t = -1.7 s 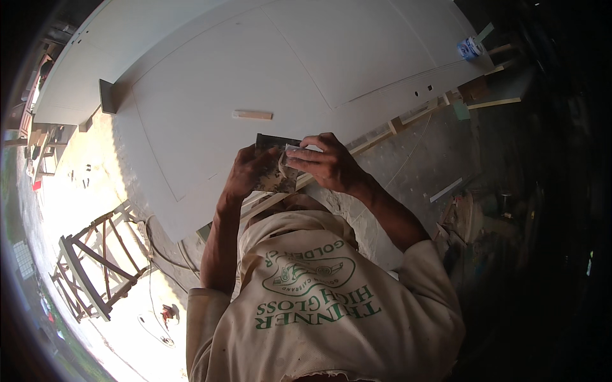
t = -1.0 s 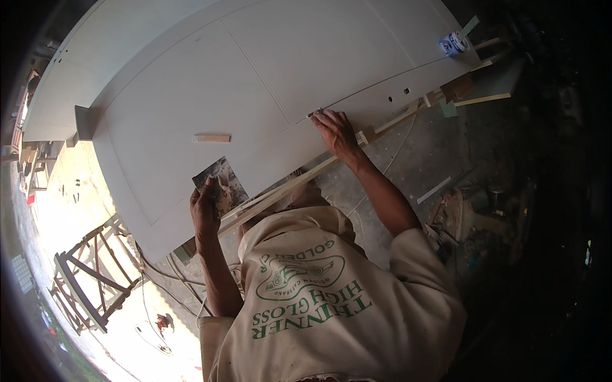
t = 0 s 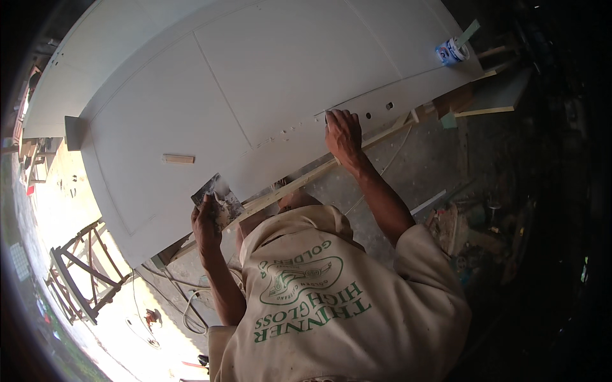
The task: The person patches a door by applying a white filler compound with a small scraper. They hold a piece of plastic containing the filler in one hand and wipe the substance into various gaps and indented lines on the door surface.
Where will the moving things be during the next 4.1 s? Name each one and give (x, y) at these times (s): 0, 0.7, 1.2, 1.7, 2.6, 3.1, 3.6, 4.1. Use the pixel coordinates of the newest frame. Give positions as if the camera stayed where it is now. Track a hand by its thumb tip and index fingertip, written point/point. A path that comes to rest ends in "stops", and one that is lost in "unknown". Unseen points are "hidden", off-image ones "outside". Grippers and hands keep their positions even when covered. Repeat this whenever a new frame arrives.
filler-smeared square plate: (219, 201) (207, 209) (208, 206) (208, 210) (212, 204) (222, 191) (247, 160) (214, 185)
small scraper: (328, 114) (302, 125) (327, 112) (344, 107) (347, 102) (255, 161) (261, 163) (342, 104)
left hand: (204, 196)/(211, 198) (194, 207)/(199, 210) (195, 204)/(200, 209) (195, 207)/(200, 212) (199, 200)/(204, 202) (204, 184)/(214, 181) (234, 145)/(243, 156) (196, 178)/(204, 176)
right hand: (327, 125)/(326, 116) (305, 138)/(301, 128) (332, 127)/(326, 117) (344, 118)/(341, 109) (345, 113)/(343, 105) (275, 165)/(260, 158) (271, 172)/(261, 165) (351, 115)/(343, 106)

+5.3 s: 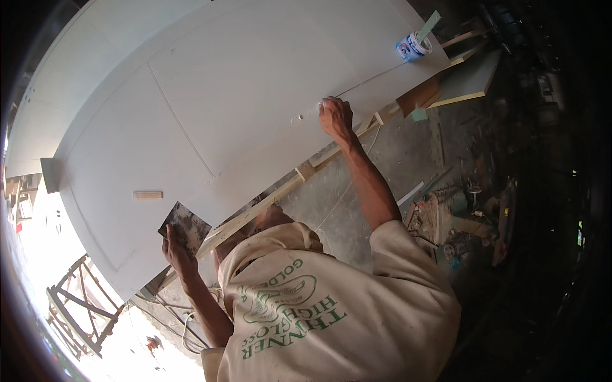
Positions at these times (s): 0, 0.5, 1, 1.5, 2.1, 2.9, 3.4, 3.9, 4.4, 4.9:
filler-smeared square plate: (185, 228) (182, 246) hidden hidden hidden hidden hidden hidden (248, 259) (244, 216)
small scraper: (321, 105) (314, 123) (325, 113) (336, 99) (344, 100) (349, 90) (349, 96) (354, 89) (292, 131) (249, 204)
left hand: (167, 227)/(174, 225) (163, 243)/(170, 242) (253, 287)/(255, 295) (279, 291)/(284, 299) (281, 284)/(286, 292) (278, 283)/(283, 292) (276, 275)/(282, 284) (280, 263)/(285, 272) (234, 262)/(239, 263) (228, 223)/(232, 212)
right hand: (321, 108)/(323, 108) (314, 126)/(312, 121) (333, 119)/(327, 110) (344, 110)/(337, 100) (351, 111)/(346, 99) (356, 101)/(350, 91) (358, 102)/(350, 95) (355, 99)/(353, 90) (295, 131)/(296, 129) (265, 201)/(248, 214)

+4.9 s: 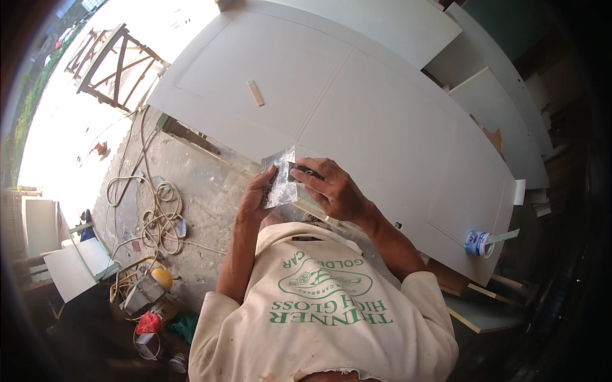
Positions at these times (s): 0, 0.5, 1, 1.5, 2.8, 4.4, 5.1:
filler-smeared square plate: (280, 178) (216, 163) (188, 160) (193, 172) (171, 214) (176, 226) (175, 226)
small scraper: (302, 170) (244, 155) (205, 144) (190, 150) (159, 201) (162, 215) (162, 216)
flat wooden stick: (256, 93) (256, 93) (256, 93) (256, 93) (244, 97) (187, 87) (197, 95)
left hand: (269, 166)/(279, 166) (204, 158)/(209, 151) (178, 156)/(180, 152) (183, 168)/(188, 165) (163, 212)/(165, 206) (168, 225)/(169, 218) (168, 226)/(170, 218)
right hand: (309, 184)/(295, 172) (248, 171)/(236, 158) (207, 137)/(208, 143) (199, 141)/(199, 146) (249, 101)/(254, 103) (194, 88)/(197, 88) (205, 97)/(205, 95)

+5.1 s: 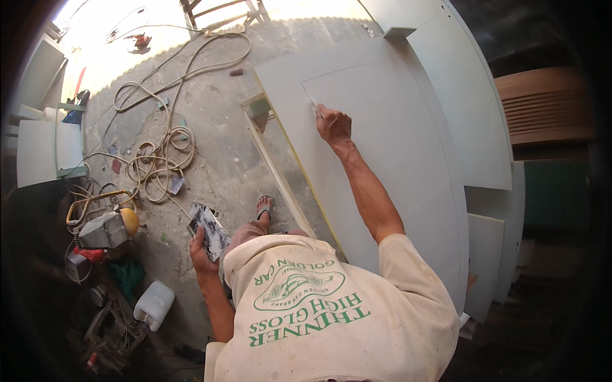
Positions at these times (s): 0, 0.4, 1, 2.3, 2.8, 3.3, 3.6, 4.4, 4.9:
filler-smeared square plate: (209, 232) (221, 235) (258, 256) (302, 277) (367, 284) (362, 270) (366, 267) (371, 292) (376, 286)
small scraper: (196, 210) (209, 210) (255, 231) (312, 256) (379, 265) (370, 250) (372, 246) (392, 274) (392, 294)
flat wooden stick: (316, 107) (337, 153) (369, 235) (399, 326) (393, 297) (365, 277) (364, 282) (378, 302) (378, 302)
left hand: (201, 228)/(205, 217) (212, 230)/(217, 222) (252, 250)/(256, 245) (302, 270)/(302, 268) (369, 275)/(369, 274) (364, 260)/(364, 258) (367, 257)/(368, 253) (378, 283)/(379, 281) (382, 277)/(382, 276)
right hand: (319, 114)/(320, 110) (343, 161)/(343, 159) (374, 243)/(375, 237) (402, 332)/(403, 328) (399, 310)/(402, 305) (365, 296)/(371, 290) (369, 298)/(368, 292) (388, 288)/(384, 279) (388, 304)/(392, 298)

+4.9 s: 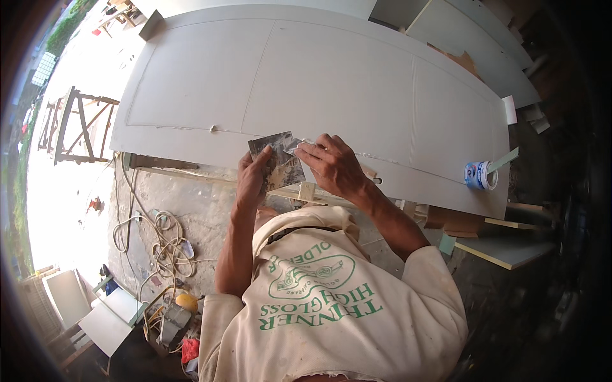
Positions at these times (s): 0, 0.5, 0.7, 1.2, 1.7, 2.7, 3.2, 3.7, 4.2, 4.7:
filler-smeared square plate: (278, 160) (276, 160) (279, 157) (260, 161) (253, 179) (203, 202) (183, 209) (168, 220) (169, 251) (163, 240)
small scraper: (295, 149) (296, 146) (292, 149) (388, 164) (399, 164) (266, 137) (263, 132) (210, 124) (158, 122) (131, 130)
left hand: (267, 148)/(274, 146) (266, 148)/(275, 148) (269, 147)/(279, 146) (248, 153)/(255, 152) (241, 171)/(250, 168) (190, 201)/(195, 194) (171, 209)/(176, 201) (157, 221)/(161, 214) (160, 253)/(161, 245) (154, 241)/(155, 233)
right hand: (313, 162)/(303, 153) (316, 163)/(304, 152) (314, 167)/(299, 156) (393, 166)/(393, 163) (398, 162)/(401, 162) (267, 133)/(275, 131) (263, 127)/(270, 128) (207, 121)/(216, 118) (157, 118)/(163, 119) (129, 126)/(133, 130)

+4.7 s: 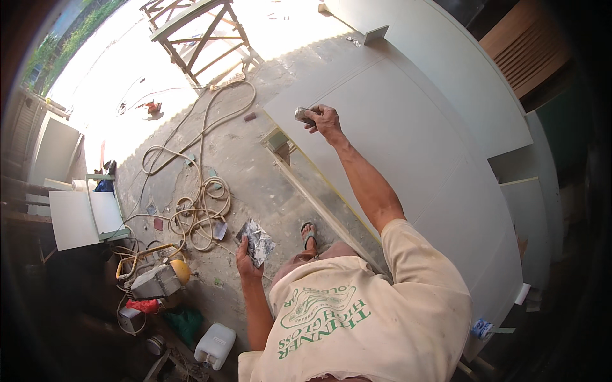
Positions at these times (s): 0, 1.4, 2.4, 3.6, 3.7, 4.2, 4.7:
filler-smeared square plate: (256, 243) (339, 246) (376, 255) (247, 247) (245, 247) (248, 259) (252, 262)
small scraper: (304, 116) (388, 243) (380, 228) (234, 229) (231, 229) (233, 243) (234, 248)
flat wooden stick: (432, 290) (432, 290) (397, 246) (324, 130) (322, 119) (314, 114) (314, 112)
left hand: (244, 236)/(250, 229) (331, 235)/(339, 232) (369, 242)/(379, 242) (233, 243)/(237, 236) (232, 244)/(235, 237) (236, 256)/(238, 249) (239, 260)/(240, 253)
right hand: (307, 110)/(306, 117) (386, 243)/(384, 238) (402, 257)/(407, 245) (326, 137)/(324, 129) (326, 124)/(326, 121) (317, 121)/(314, 111) (319, 118)/(314, 111)

